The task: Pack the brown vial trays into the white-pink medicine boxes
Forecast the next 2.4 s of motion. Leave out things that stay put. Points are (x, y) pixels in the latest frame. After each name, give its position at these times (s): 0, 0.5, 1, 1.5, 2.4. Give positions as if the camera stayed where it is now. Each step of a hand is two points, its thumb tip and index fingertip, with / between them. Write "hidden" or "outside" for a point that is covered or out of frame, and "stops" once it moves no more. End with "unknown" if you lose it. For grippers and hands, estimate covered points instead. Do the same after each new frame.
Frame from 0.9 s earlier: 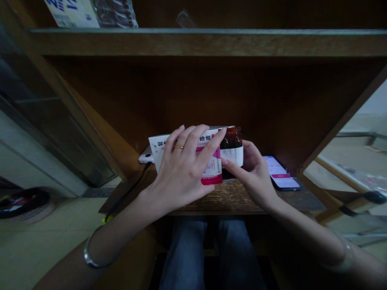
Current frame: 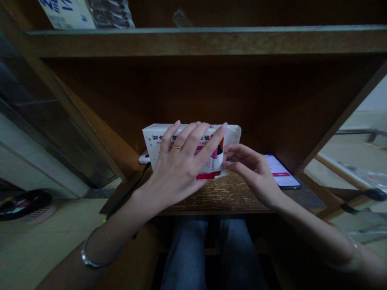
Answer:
white-pink medicine box: (184, 151) (186, 151) (188, 154) (194, 159) (201, 169)
left hand: (210, 168)/(223, 129) (207, 172)/(223, 142) (207, 176)/(222, 152) (215, 180)/(228, 159) (228, 191)/(232, 142)
right hand: (222, 164)/(223, 156) (217, 169)/(213, 160) (235, 176)/(239, 139) (226, 164)/(222, 134) (215, 172)/(224, 139)

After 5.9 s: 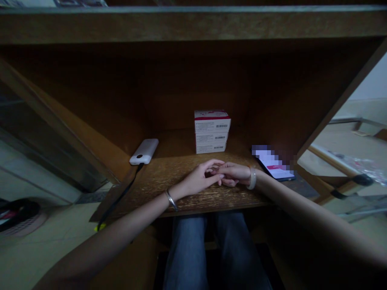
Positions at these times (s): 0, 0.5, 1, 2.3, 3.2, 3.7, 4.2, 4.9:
white-pink medicine box: (212, 121) (212, 121) (212, 121) (212, 121) (212, 108) (206, 137) (206, 146) (205, 147)
left hand: (224, 180)/(227, 167) (220, 173)/(218, 171) (219, 174)/(219, 172) (189, 116)/(194, 117) (194, 116)/(199, 108) (194, 150)/(183, 134) (198, 155)/(187, 142) (193, 152)/(186, 142)
right hand: (213, 175)/(219, 184) (213, 169)/(219, 180) (213, 169)/(219, 180) (236, 115)/(229, 116) (229, 105)/(223, 99) (223, 146)/(222, 131) (223, 154)/(218, 144) (227, 152)/(220, 148)

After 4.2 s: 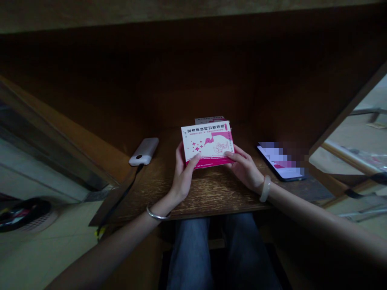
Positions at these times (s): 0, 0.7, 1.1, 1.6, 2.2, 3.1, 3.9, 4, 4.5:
white-pink medicine box: (207, 145) (206, 146) (205, 148) (194, 144) (205, 137) (174, 155) (171, 159) (172, 159) (169, 157)
left hand: (198, 155)/(187, 141) (193, 152)/(186, 141) (190, 150)/(186, 143) (180, 142)/(183, 143) (201, 130)/(193, 123) (157, 143)/(162, 150) (182, 172)/(175, 152) (182, 172)/(175, 152) (180, 169)/(172, 151)
right hand: (225, 153)/(221, 143) (230, 151)/(223, 147) (233, 148)/(218, 150) (229, 151)/(227, 147) (231, 145)/(213, 157) (238, 141)/(227, 150) (234, 148)/(227, 151) stops

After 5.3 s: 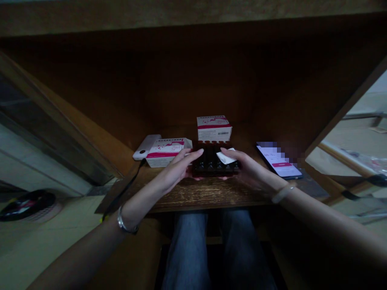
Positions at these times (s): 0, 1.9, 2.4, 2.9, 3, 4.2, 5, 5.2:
white-pink medicine box: (213, 126) (213, 126) (213, 126) (212, 125) (213, 121) (218, 110) (195, 125) (195, 127)
brown vial tray: (213, 160) (220, 180) stops
folded white paper leaflet: (227, 156) (239, 156) (243, 155) stops
left hand: (203, 150)/(201, 154) (212, 174)/(204, 166) (188, 115)/(190, 118) unknown
right hand: (221, 150)/(216, 154) (238, 151)/(248, 138) (240, 120)/(240, 116) (225, 118)/(217, 125) (227, 116)/(221, 117) (243, 111)/(231, 113) (231, 127)/(217, 128) (229, 130)/(216, 131)

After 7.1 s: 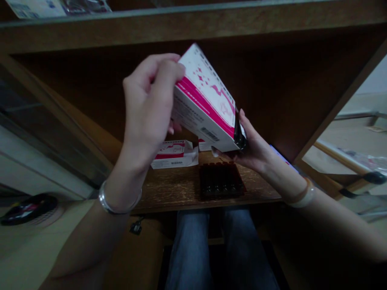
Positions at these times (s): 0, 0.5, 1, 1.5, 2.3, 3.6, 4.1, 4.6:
brown vial tray: (239, 134) (237, 126) (240, 125) (237, 124) (233, 130) (218, 171) (216, 172) (215, 172)
folded white paper leaflet: hidden (252, 123) (254, 120) (254, 121) (249, 124) (241, 154) (251, 136) (249, 139)
right hand: (236, 110)/(220, 120) (242, 113)/(236, 125) (244, 112)/(235, 122) (242, 108)/(231, 112) (233, 114)/(225, 120) (233, 154)/(241, 162) (251, 134)/(253, 133) unknown

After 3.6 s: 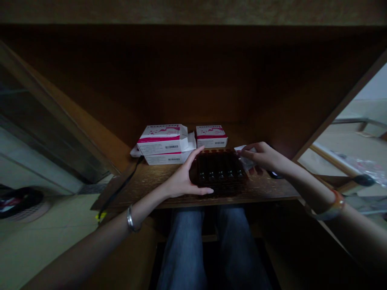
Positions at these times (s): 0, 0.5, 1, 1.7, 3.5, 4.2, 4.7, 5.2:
white-pink medicine box: (211, 136) (211, 136) (211, 136) (211, 136) (216, 126) (217, 131) (213, 136) (209, 129)
folded white paper leaflet: (243, 152) (252, 135) (250, 138) (247, 145) (247, 145) hidden hidden hidden
left hand: (212, 194)/(206, 146) (211, 196)/(206, 147) (211, 196)/(198, 144) (209, 202)/(197, 146) (222, 102)/(218, 100) (195, 139)/(182, 114) (193, 140)/(184, 122) (189, 127)/(177, 105)
right hand: (233, 153)/(240, 161) (251, 133)/(253, 133) unknown

